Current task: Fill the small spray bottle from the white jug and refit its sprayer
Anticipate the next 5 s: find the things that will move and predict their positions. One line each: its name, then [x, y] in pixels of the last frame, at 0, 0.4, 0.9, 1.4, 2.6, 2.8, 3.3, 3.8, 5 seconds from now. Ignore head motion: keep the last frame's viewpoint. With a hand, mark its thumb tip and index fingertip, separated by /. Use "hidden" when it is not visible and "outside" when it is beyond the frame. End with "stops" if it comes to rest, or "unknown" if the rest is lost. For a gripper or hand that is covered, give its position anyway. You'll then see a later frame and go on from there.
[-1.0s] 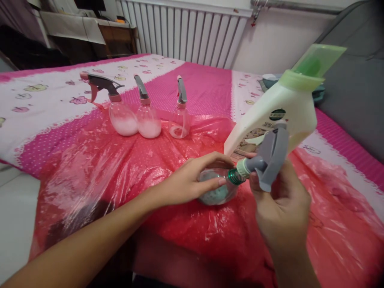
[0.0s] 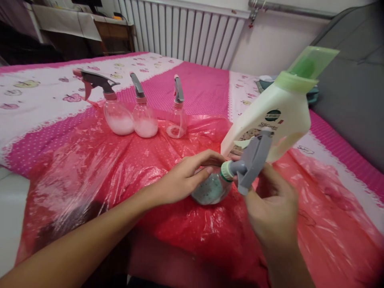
grey sprayer head with pale green trigger: [251, 161] [249, 158] [257, 156] [255, 156] [241, 159] [246, 157] [255, 154] [245, 159] [255, 159]
left hand: [220, 170]/[231, 166] [221, 173]/[230, 166] [226, 179]/[232, 167] [225, 179]/[232, 167] [226, 180]/[235, 166] [227, 180]/[236, 168] [228, 182]/[235, 168] [230, 186]/[236, 169] [228, 181]/[235, 167]
right hand: [234, 171]/[237, 160] [234, 170]/[237, 158] [230, 169]/[235, 156] [233, 167]/[235, 158] [231, 172]/[228, 162] [234, 171]/[230, 164] [243, 173]/[234, 163] [238, 173]/[230, 161] [235, 172]/[239, 160]

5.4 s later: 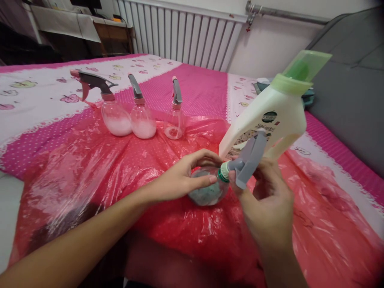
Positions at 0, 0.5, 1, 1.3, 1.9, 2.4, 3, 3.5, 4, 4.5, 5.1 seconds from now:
grey sprayer head with pale green trigger: [250, 159] [257, 160] [254, 159] [256, 158] [256, 157] [251, 159] [350, 171] [356, 189] [341, 182] [309, 172] [285, 168]
left hand: [223, 181]/[227, 166] [223, 180]/[226, 166] [224, 180]/[227, 167] [225, 181]/[228, 168] [225, 181]/[228, 169] [224, 177]/[225, 139] [223, 190]/[224, 154] [224, 189]/[225, 152] [223, 189]/[227, 160] [223, 183]/[227, 166] [224, 184]/[229, 166]
right hand: [228, 174]/[235, 163] [228, 171]/[236, 165] [234, 171]/[233, 165] [242, 169]/[237, 161] [239, 168]/[236, 161] [235, 169]/[234, 158] [319, 170]/[324, 159] [300, 168]/[303, 170] [297, 168]/[290, 160] [305, 162]/[275, 163] [278, 158]/[260, 155]

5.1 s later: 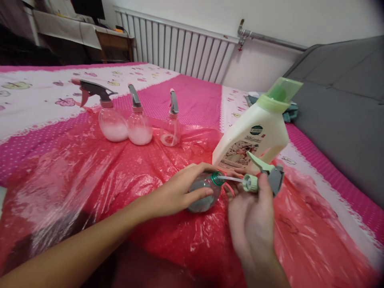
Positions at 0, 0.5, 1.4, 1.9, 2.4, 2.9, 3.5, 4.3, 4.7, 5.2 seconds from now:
grey sprayer head with pale green trigger: [270, 178] [262, 176] [263, 173] [268, 170] [269, 171] [270, 171] [273, 171] stops
right hand: [264, 168]/[249, 165] [260, 166]/[244, 164] [269, 164]/[250, 158] [263, 165]/[249, 167] [260, 169]/[255, 171] [261, 169]/[256, 171] [262, 166]/[254, 164] [262, 167]/[255, 168] [262, 166]/[252, 167] [264, 163]/[249, 163]

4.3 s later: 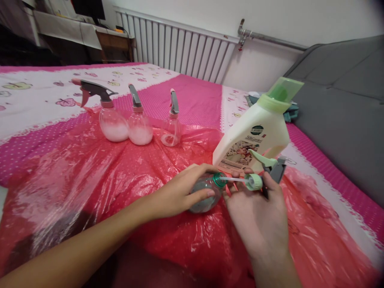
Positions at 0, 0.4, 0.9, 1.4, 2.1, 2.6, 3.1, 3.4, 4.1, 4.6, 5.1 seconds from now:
small clear bottle with green neck: [205, 193] [205, 192] [205, 192] [205, 192] [199, 194] [200, 193] [201, 193] [201, 194] [200, 197] stops
grey sprayer head with pale green trigger: [273, 171] [274, 170] [274, 168] [277, 168] [231, 179] [231, 179] [234, 177] [234, 175] [229, 174] [222, 169] [223, 169]
left hand: [219, 194]/[224, 175] [218, 194]/[223, 175] [218, 193]/[223, 174] [217, 193]/[222, 174] [222, 195]/[220, 174] [224, 200]/[226, 173] [221, 193]/[225, 173] [219, 189]/[227, 176] [216, 185]/[228, 179] [213, 177]/[227, 177] [215, 180]/[217, 167]
right hand: [263, 167]/[256, 168] [263, 166]/[253, 168] [265, 163]/[250, 163] [269, 166]/[254, 158] [223, 185]/[221, 184] [223, 183]/[221, 175] [226, 181]/[223, 171] [226, 181]/[225, 170] [223, 179]/[222, 169] [222, 179]/[226, 162] [218, 176]/[219, 163]

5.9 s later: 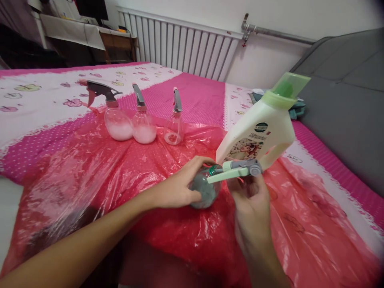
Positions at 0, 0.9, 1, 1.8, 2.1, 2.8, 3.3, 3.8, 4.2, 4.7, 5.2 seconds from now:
small clear bottle with green neck: [204, 189] [210, 175] [211, 178] [209, 185] stops
grey sprayer head with pale green trigger: [245, 168] [272, 181] [277, 176] [276, 175] [267, 171] [254, 170] [281, 172] [256, 176] [262, 172] [258, 177] [259, 176]
left hand: [200, 198]/[217, 167] [204, 189]/[220, 155] [207, 193]/[223, 161] [207, 204]/[220, 169] [207, 203]/[221, 169] [202, 204]/[222, 171] [200, 201]/[223, 170] [199, 202]/[219, 169] [201, 204]/[220, 170] stops
right hand: [226, 172]/[235, 162] [243, 170]/[249, 160] [244, 170]/[252, 159] [247, 172]/[254, 167] [242, 171]/[258, 171] [233, 169]/[240, 165] [258, 164]/[252, 164] [232, 170]/[238, 169] [237, 168]/[242, 168] stops

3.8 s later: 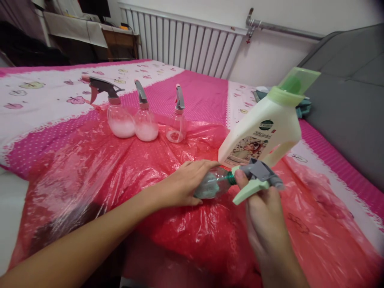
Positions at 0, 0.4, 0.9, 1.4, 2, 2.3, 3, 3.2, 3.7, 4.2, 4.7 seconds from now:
grey sprayer head with pale green trigger: [260, 174] [267, 171] [262, 175] [263, 174] [273, 170] [262, 175] [264, 170] [259, 177] [265, 169] [268, 170] [262, 170]
right hand: [236, 168]/[241, 167] [241, 166]/[246, 166] [240, 167]/[244, 165] [240, 168]/[244, 165] [246, 166]/[249, 164] [238, 169]/[244, 164] [240, 169]/[246, 167] [237, 170]/[246, 169] [243, 167]/[251, 168] [245, 165]/[253, 168] [241, 166]/[250, 167]

